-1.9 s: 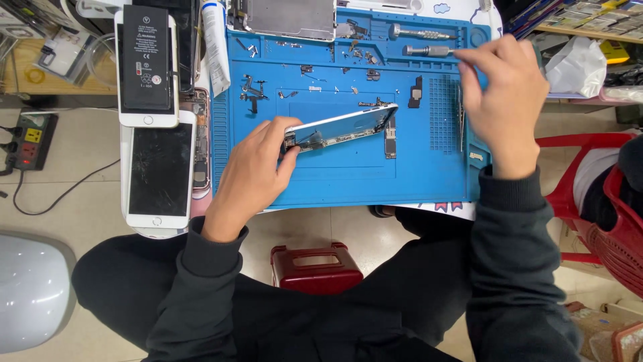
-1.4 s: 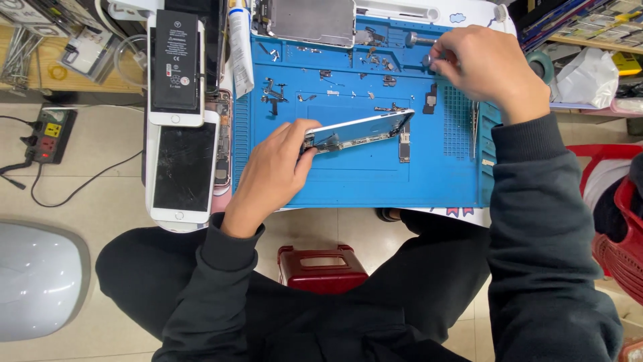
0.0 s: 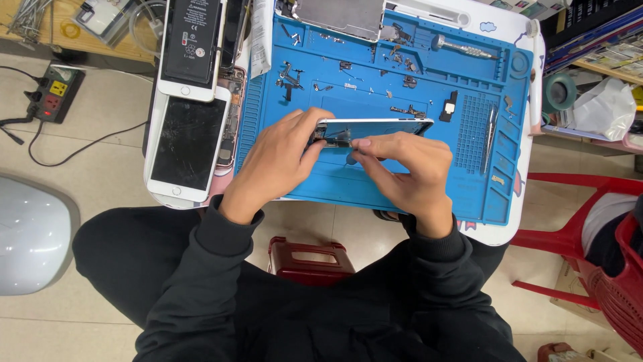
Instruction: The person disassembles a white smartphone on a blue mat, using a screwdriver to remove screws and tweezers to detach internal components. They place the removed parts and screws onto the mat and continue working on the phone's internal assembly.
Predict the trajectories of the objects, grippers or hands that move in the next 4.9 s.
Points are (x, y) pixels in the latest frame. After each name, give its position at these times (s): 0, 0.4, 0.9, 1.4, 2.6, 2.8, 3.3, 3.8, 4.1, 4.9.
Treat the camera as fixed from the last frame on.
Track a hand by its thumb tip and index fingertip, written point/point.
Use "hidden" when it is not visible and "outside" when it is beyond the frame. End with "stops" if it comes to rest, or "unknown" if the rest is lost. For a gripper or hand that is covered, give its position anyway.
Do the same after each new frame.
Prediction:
gray precision screwdriver: (347, 144) (346, 138) (346, 134) (346, 135) (347, 135) (347, 135) (348, 134) (334, 129) stops
right hand: (357, 147)/(355, 147) (356, 133)/(358, 135) (355, 130)/(360, 129) (356, 130)/(362, 129) (351, 130)/(357, 131) (350, 130)/(356, 131) (348, 125)/(351, 128) (343, 119)/(337, 113) (341, 120)/(347, 117) (335, 126)/(334, 122)

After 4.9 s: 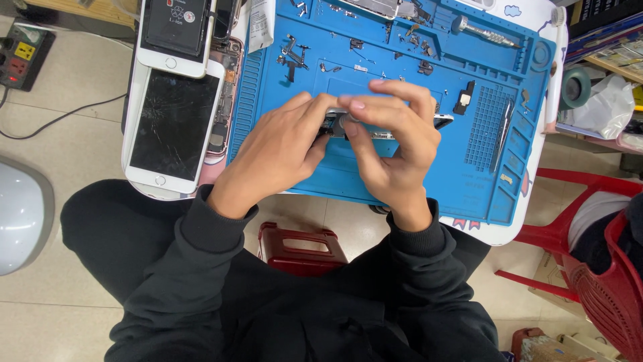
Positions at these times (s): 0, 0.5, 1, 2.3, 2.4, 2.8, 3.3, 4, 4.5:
white phone rear housing: (385, 129) (385, 128) (387, 127) (380, 119) (381, 120) (381, 115) (380, 117) (381, 120) (395, 86)
gray precision screwdriver: (347, 120) (354, 119) (355, 116) (382, 122) (427, 128) (492, 143) (593, 62) (500, 39) (502, 53)
left hand: (321, 135)/(337, 111) (320, 136)/(342, 109) (320, 135)/(342, 109) (321, 137)/(343, 101) (323, 135)/(339, 101) (331, 132)/(340, 83) (333, 134)/(345, 91) (336, 135)/(349, 101) (345, 130)/(323, 83)
right hand: (346, 115)/(347, 111) (349, 115)/(360, 118) (347, 114)/(363, 117) (385, 112)/(404, 110) (437, 118)/(481, 94) (518, 128)/(534, 128) (616, 50)/(621, 44) (499, 37)/(499, 29) (519, 73)/(493, 64)

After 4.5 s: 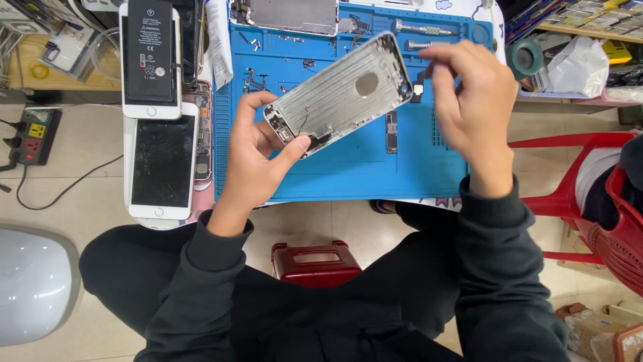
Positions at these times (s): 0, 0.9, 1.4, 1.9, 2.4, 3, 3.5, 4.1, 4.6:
white phone rear housing: (340, 95) (331, 167) (316, 157) stops
small black speaker module: (418, 89) (418, 89) (418, 89) (417, 89) (403, 88) (345, 139) stops
left hand: (307, 140)/(279, 104) (344, 207)/(356, 143) (346, 186)/(341, 135) (341, 181)/(337, 142) (346, 184)/(337, 144) stops
right hand: (442, 60)/(421, 58) (355, 147)/(348, 148) (380, 120)/(374, 122) (418, 88)/(426, 90) (408, 93)/(409, 92) (357, 134)/(354, 134) (365, 138)/(364, 139) (363, 144)/(362, 142) (358, 145)/(361, 140)

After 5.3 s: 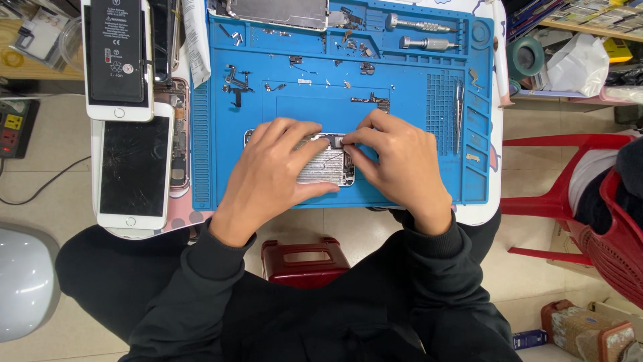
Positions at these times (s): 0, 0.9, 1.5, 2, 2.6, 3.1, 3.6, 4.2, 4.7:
curved metal tweezers: (458, 117) (458, 117) (457, 103) (465, 101) (265, 43) (255, 42) (331, 107) (376, 163) (383, 161)
tiny thin metal strip: (224, 30) (224, 30) (224, 30) (224, 30) (224, 30) (224, 30) (300, 93) hidden hidden
left hand: (335, 189)/(324, 147) (337, 187)/(332, 150) (337, 186)/(333, 143) (339, 184)/(335, 142) (339, 179)/(323, 150) (339, 180)/(321, 148) (338, 187)/(322, 148) (337, 153)/(339, 140) (344, 147)/(348, 140)
right hand: (350, 143)/(347, 143) (359, 155)/(355, 153) (455, 99)/(463, 98) (467, 108)/(469, 113) (270, 45)/(267, 34) (258, 43)/(257, 38) (339, 111)/(330, 108) (384, 168)/(366, 167) (380, 161)/(380, 153)

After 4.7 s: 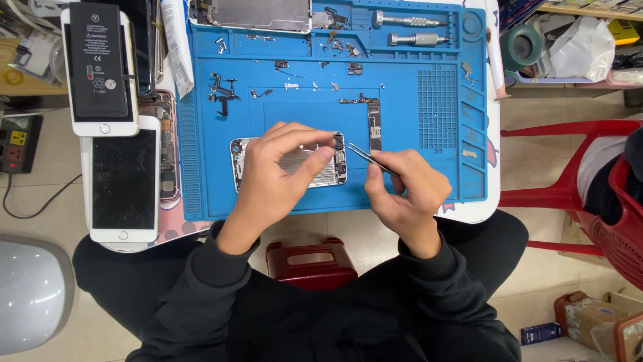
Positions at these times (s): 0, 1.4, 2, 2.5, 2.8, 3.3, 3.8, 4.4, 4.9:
curved metal tweezers: (374, 161) (355, 148) (350, 147) stops
left hand: (331, 149)/(336, 141) (344, 173)/(327, 134) (344, 172)/(324, 135) (348, 174)/(337, 127) (346, 175)/(336, 128) (344, 174)/(335, 128) (346, 172)/(325, 139) stops
right hand: (371, 161)/(371, 153) (362, 161)/(354, 149) (357, 157)/(351, 147) (356, 160)/(350, 148) (358, 159)/(351, 148) (357, 159)/(348, 147) (359, 158)/(351, 149) stops

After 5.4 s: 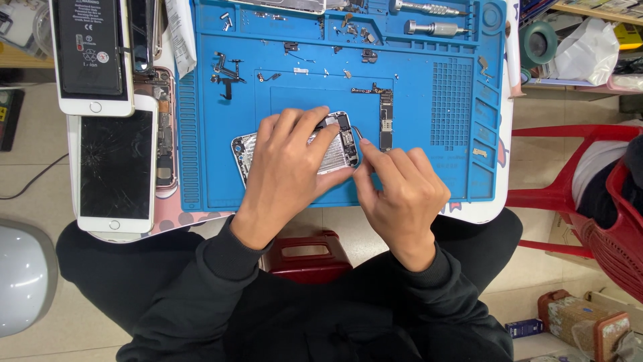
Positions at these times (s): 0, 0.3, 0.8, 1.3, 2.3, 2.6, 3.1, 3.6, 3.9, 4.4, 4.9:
curved metal tweezers: (362, 139) (361, 139) (361, 137) (361, 137) (364, 136) (367, 131) (360, 145) (359, 144) (356, 150) (358, 142) (441, 133)
left hand: (352, 171)/(333, 128) (351, 170)/(333, 130) (353, 167)/(332, 128) (353, 169)/(333, 128) (353, 173)/(329, 125) (350, 179)/(333, 128) (346, 180)/(318, 128) (344, 180)/(311, 128) (349, 179)/(312, 129) (343, 178)/(325, 130) (346, 175)/(338, 124)
right hand: (372, 150)/(362, 146) (370, 150)/(363, 147) (371, 149)/(361, 144) (372, 150)/(362, 144) (369, 142)/(364, 130) (372, 139)/(365, 122) (366, 153)/(364, 136) (365, 153)/(363, 134) (362, 155)/(356, 135) (364, 152)/(362, 136) (436, 148)/(449, 139)

